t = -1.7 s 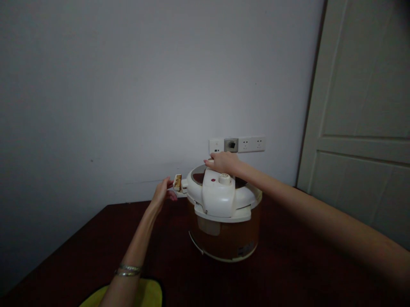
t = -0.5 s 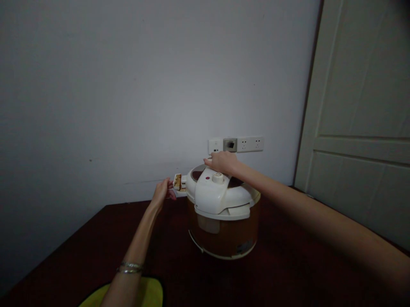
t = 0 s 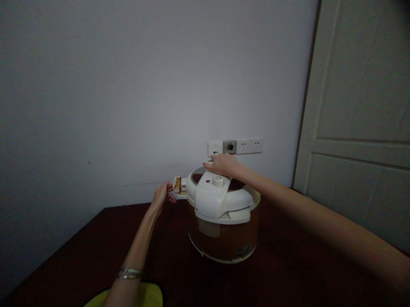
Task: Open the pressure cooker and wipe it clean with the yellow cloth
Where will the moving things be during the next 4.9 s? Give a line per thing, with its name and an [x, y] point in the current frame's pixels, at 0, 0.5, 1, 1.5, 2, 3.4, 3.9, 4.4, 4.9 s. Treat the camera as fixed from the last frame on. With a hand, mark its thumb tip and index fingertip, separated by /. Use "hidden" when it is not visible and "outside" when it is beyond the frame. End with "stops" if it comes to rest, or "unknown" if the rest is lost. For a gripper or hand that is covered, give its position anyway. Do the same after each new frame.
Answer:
white pressure cooker lid: [220, 187] [220, 187] [220, 185] [220, 178] [224, 171] [65, 237] [98, 255] [133, 244] [139, 243]
left hand: [170, 182]/[175, 187] [170, 183]/[175, 187] [170, 182]/[175, 187] [170, 182]/[175, 186] [169, 182]/[176, 186] outside/[4, 255] outside [21, 296]/[23, 304] [21, 296]/[21, 305]
right hand: [204, 164]/[214, 163] [205, 166]/[213, 164] [205, 164]/[213, 162] [204, 157]/[213, 156] [208, 148]/[218, 148] [43, 180]/[89, 167] [84, 219]/[108, 207] [123, 220]/[135, 213] [128, 222]/[138, 214]

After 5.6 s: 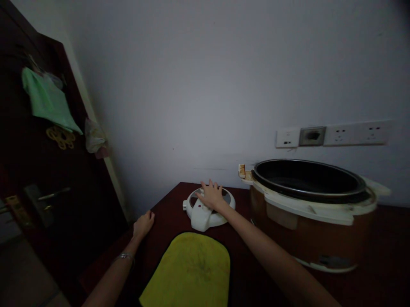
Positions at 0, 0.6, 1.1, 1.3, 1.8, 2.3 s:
right hand: [196, 194]/[202, 182] [231, 234]/[221, 213] [367, 147]/[355, 141] [362, 151]/[360, 151] [354, 169]/[363, 176] [351, 172]/[354, 176]

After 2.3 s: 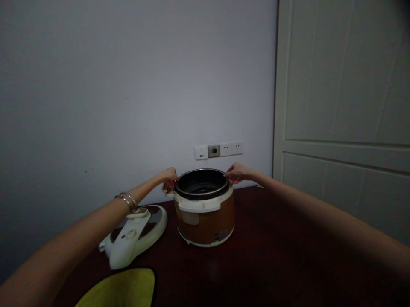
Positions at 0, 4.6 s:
dark metal inner pot: [202, 183] [290, 228]
left hand: [179, 181]/[178, 185] [243, 222]/[243, 208]
right hand: [225, 177]/[226, 179] [307, 191]/[306, 193]

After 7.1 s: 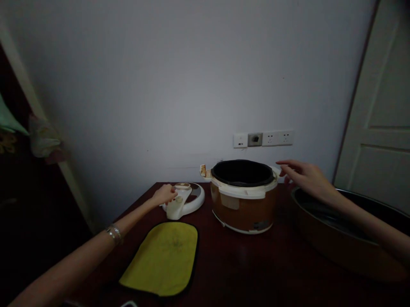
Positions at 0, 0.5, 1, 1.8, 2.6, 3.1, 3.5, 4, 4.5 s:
yellow cloth with black trim: [164, 257] [164, 257] [174, 254] [232, 196] [241, 187] [246, 173] [244, 175] [248, 172] [252, 156]
left hand: [177, 195]/[175, 198] [160, 233]/[157, 227] [178, 219]/[178, 220] [215, 150]/[219, 147] [218, 164]/[211, 154] [214, 174]/[216, 167] [209, 162]/[209, 164] [223, 163]/[217, 158] [234, 156]/[235, 149]
right hand: [280, 168]/[275, 166] [259, 212]/[248, 206] [261, 207]/[250, 201] [253, 211]/[242, 164] [277, 169]/[273, 162] [293, 164]/[283, 155] [298, 161]/[292, 159] [284, 149]/[289, 140] [246, 169]/[250, 152]

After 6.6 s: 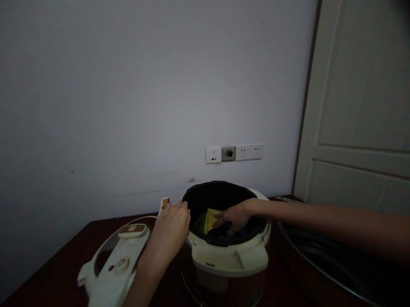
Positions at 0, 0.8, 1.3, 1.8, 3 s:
yellow cloth with black trim: [217, 223] [201, 222] [203, 221] [219, 213] hidden
right hand: [231, 240]/[213, 231] [210, 236]/[198, 234] [218, 237]/[199, 227] [236, 224]/[225, 220] [216, 242]/[211, 249]

